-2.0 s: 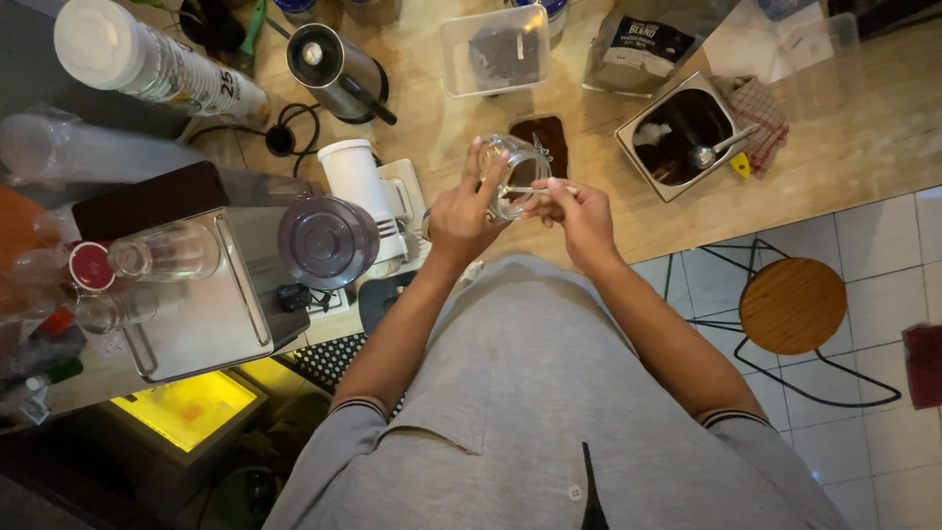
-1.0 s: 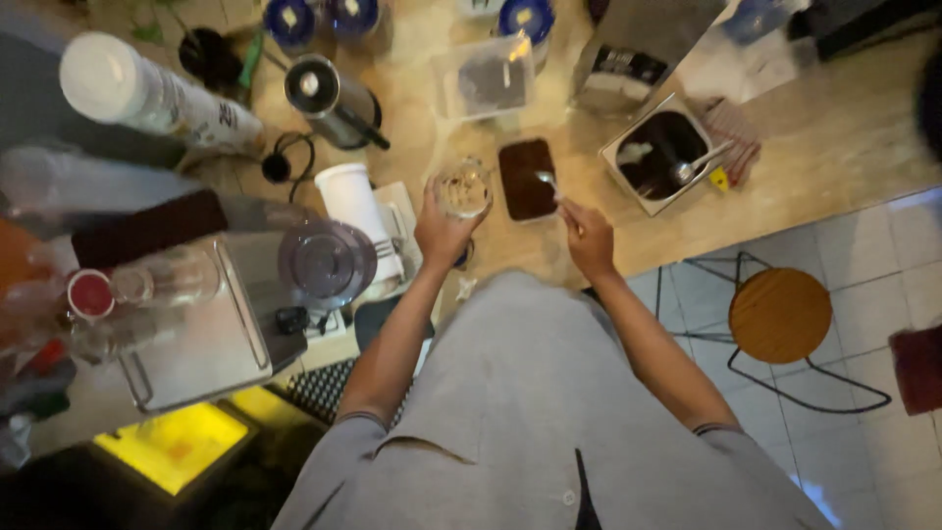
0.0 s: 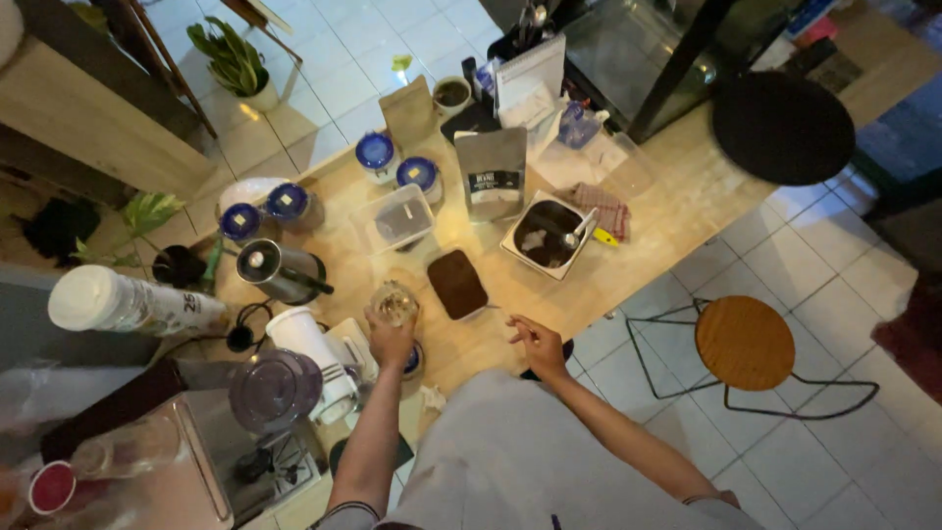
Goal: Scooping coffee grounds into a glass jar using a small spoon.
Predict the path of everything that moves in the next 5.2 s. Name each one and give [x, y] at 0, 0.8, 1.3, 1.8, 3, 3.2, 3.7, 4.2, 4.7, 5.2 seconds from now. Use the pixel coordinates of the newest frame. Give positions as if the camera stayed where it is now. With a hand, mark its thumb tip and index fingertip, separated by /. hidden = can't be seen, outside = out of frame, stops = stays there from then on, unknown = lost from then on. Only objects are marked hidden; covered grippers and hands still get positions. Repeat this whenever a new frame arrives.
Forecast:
clear glass jar: [393, 305] [396, 303] [396, 303] [398, 303] [398, 306] [399, 306] [428, 316] [515, 285] [543, 263] [544, 252]
small metal spoon: [503, 314] [503, 329] [522, 312] [536, 301] [560, 285] [568, 262] [569, 241] [553, 272] [570, 256] [569, 263]
crumpled white tissue: [433, 397] [432, 373] [432, 357] hidden [496, 312] [496, 312] [496, 312] hidden hidden hidden
left hand: [418, 312]/[369, 304] [440, 393]/[441, 385] [433, 364]/[435, 348] [391, 327]/[386, 309] [430, 306]/[376, 313] [430, 299]/[378, 307] [468, 318]/[411, 314] [545, 305]/[512, 261] [568, 273]/[540, 239] [568, 251]/[535, 230]
right hand: [519, 325]/[512, 313] [520, 335]/[513, 327] [543, 316]/[532, 312] [554, 287]/[545, 294] [574, 280]/[568, 284] [587, 259]/[578, 260] [600, 236]/[590, 237] [566, 279]/[553, 279] [600, 268]/[591, 270] [600, 271]/[582, 273]

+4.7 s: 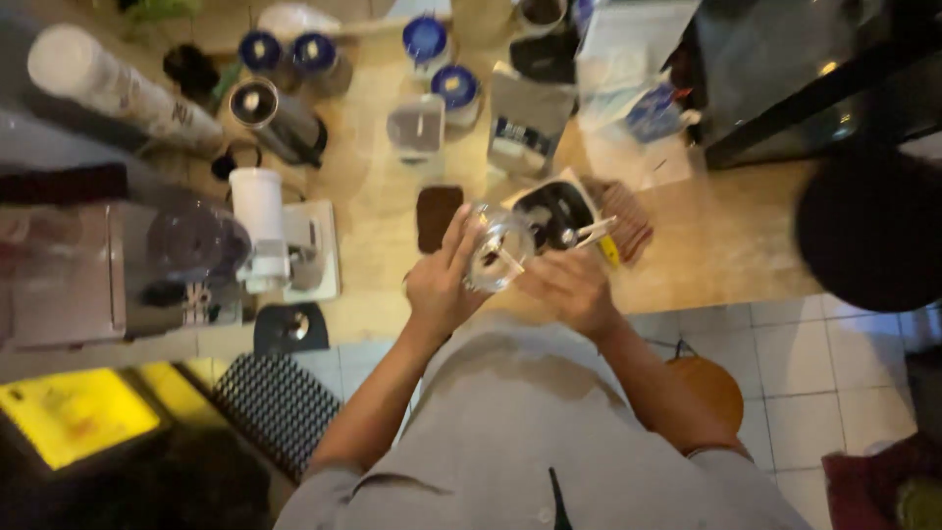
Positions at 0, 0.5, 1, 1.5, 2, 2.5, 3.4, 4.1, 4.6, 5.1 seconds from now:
clear glass jar: [493, 247] [490, 236] [459, 217] [437, 206] [442, 213] [401, 243] [376, 254] [412, 245] [408, 249] [400, 248]
small metal spoon: [506, 256] [499, 263] [479, 231] [452, 223] [470, 222] [490, 213] [447, 222] [377, 255] [366, 255] [365, 260]
left hand: [501, 272]/[480, 221] [499, 250]/[469, 210] [453, 226]/[443, 192] [437, 216]/[412, 178] [442, 227]/[418, 184] [410, 272]/[373, 214] [379, 279]/[347, 220] [392, 279]/[395, 213] [383, 277]/[395, 220] [382, 275]/[386, 216]
right hand: [528, 285]/[520, 282] [522, 289]/[508, 280] [500, 238]/[486, 238] [473, 221]/[467, 226] [501, 200]/[491, 210] [530, 207]/[517, 211] [469, 243]/[459, 238] [382, 268]/[377, 261] [364, 258]/[368, 256] [377, 267]/[376, 263]

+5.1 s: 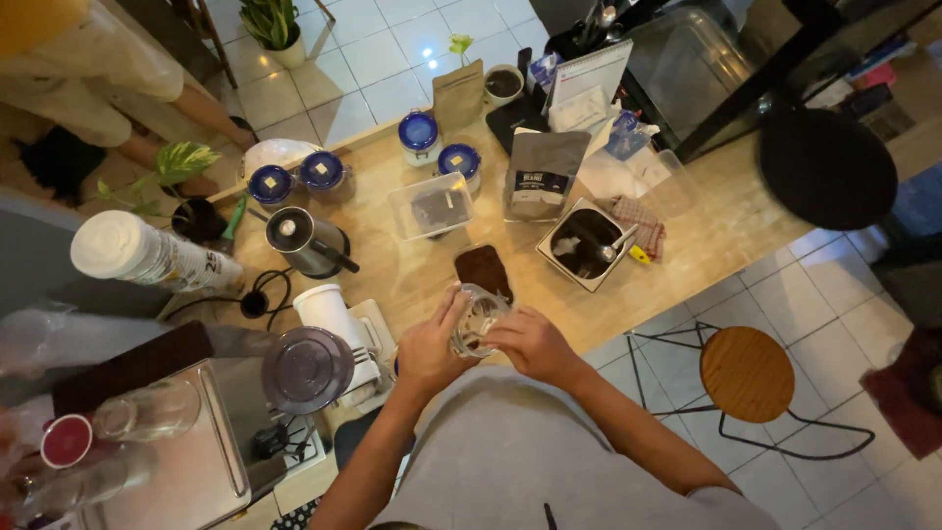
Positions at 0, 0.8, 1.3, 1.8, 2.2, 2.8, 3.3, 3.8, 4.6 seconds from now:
clear glass jar: [477, 321] [463, 298] [454, 288] [452, 284] [455, 279] [440, 291] [438, 303] [435, 313] [444, 311]
small metal spoon: [474, 342] [483, 313] [471, 309] [469, 306] [474, 300] [502, 273] [494, 273] [505, 288] [496, 294]
left hand: [484, 350]/[467, 294] [470, 342]/[447, 270] [463, 316]/[438, 265] [462, 305]/[437, 264] [460, 316]/[441, 259] [471, 313]/[416, 270] [463, 316]/[413, 296] [462, 328]/[413, 302] [461, 330]/[419, 302]
right hand: [489, 343]/[485, 340] [500, 323]/[491, 320] [490, 309]/[484, 304] [490, 304]/[483, 309] [503, 289]/[494, 294] [541, 263]/[537, 273] [513, 290]/[498, 281] [524, 292]/[514, 290] [510, 301]/[501, 294]

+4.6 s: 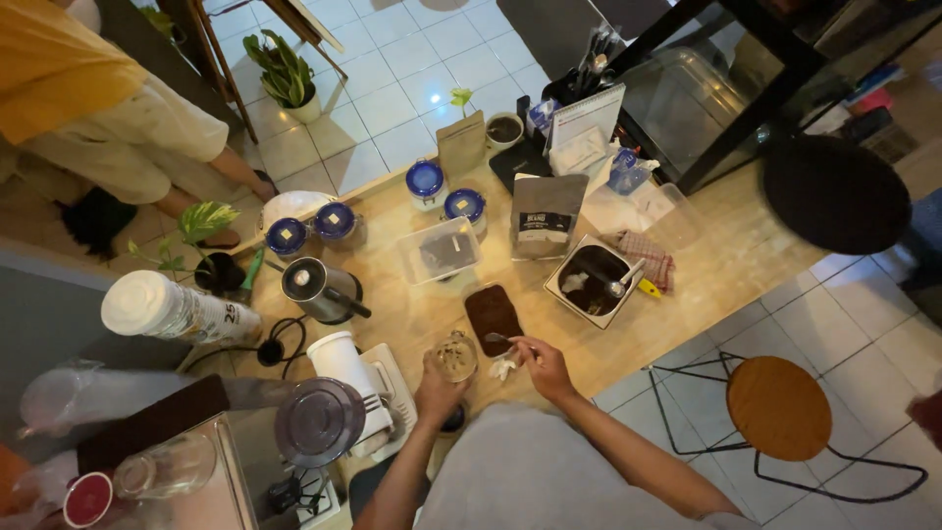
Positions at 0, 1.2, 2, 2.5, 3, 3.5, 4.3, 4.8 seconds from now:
clear glass jar: [455, 358] [471, 369] [470, 369] [470, 371] [468, 374] [464, 357] [457, 341] [455, 342]
small metal spoon: [505, 339] hidden hidden hidden [478, 381] [472, 374] [480, 341] [470, 336]
left hand: [473, 376]/[430, 349] [477, 397]/[454, 350] [476, 398]/[449, 350] [476, 393]/[450, 353] [478, 405]/[447, 359] [472, 391]/[445, 338] [483, 367]/[432, 319] [480, 361]/[431, 320]
right hand: [520, 345]/[510, 339] [480, 368]/[474, 364] [480, 361]/[475, 360] [469, 380]/[468, 383] [488, 380]/[489, 387] [480, 378]/[476, 375] [497, 357]/[490, 348] [486, 354]/[471, 349]

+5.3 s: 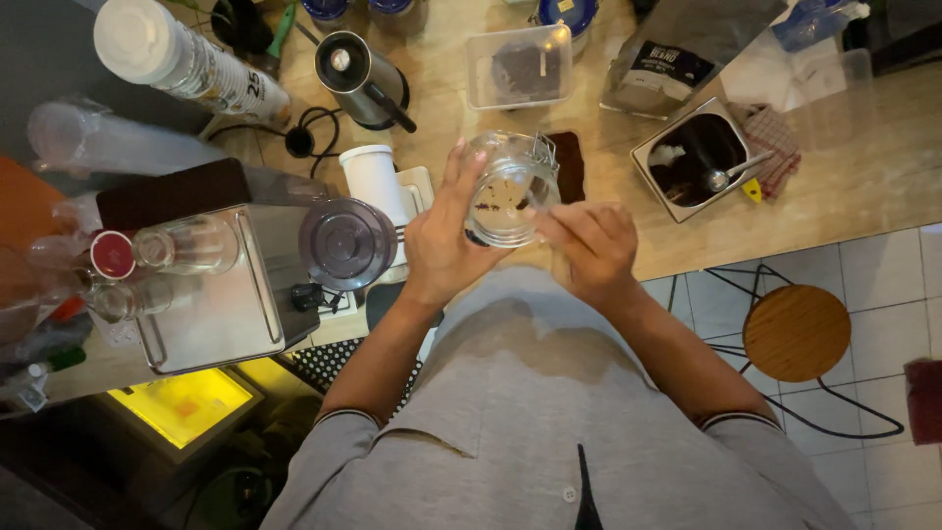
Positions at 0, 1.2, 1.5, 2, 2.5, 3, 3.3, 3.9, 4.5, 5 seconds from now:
clear glass jar: [509, 188] [496, 178] [499, 180] [490, 177] [497, 182] [504, 189] [511, 190] stops
small metal spoon: [533, 212] [511, 215] [524, 180] [527, 187] [490, 215] [499, 221] [523, 215] [541, 207] [536, 224] [531, 220]
left hand: [532, 224]/[484, 150] [517, 221]/[474, 137] [518, 215]/[481, 136] [506, 224]/[461, 133] [507, 225]/[470, 145] [519, 227]/[478, 152] [526, 230]/[490, 153] [525, 226]/[493, 156] [516, 214]/[499, 160] [509, 207]/[503, 160]
right hand: [541, 233]/[532, 217] [534, 249]/[522, 239] [537, 208]/[518, 196] [545, 225]/[524, 211] [510, 231]/[493, 224] [507, 237]/[493, 230] [544, 234]/[525, 223] [573, 231]/[549, 225] [565, 240]/[549, 243] [554, 223]/[539, 217]

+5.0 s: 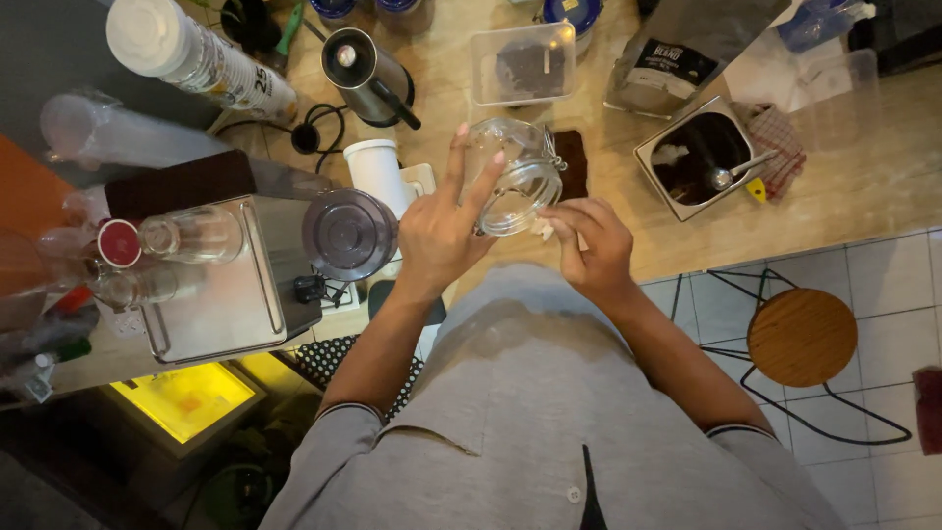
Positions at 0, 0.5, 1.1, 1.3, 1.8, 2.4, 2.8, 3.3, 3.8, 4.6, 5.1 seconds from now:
clear glass jar: [512, 177] [510, 177] [488, 177] [489, 180] [471, 184] [467, 177] [473, 172] [485, 180] stops
small metal spoon: [530, 211] [535, 207] [597, 165] [581, 171] [605, 214] [614, 197] stops
left hand: [509, 200]/[503, 151] [511, 205]/[500, 148] [510, 214]/[466, 149] [510, 212]/[463, 161] [499, 203]/[454, 165] [489, 201]/[445, 166] [495, 188]/[456, 161] [504, 214]/[465, 194] [508, 231]/[467, 213] [588, 239]/[570, 212] [526, 216]/[481, 213]
right hand: [554, 216]/[538, 210] [566, 201]/[549, 201] [642, 167]/[626, 165] [587, 190]/[585, 184] [602, 241]/[601, 227] [598, 246]/[616, 213] [593, 254]/[616, 217] [607, 254]/[614, 221] [638, 261]/[623, 228] [758, 167]/[766, 137] [723, 142]/[712, 139]

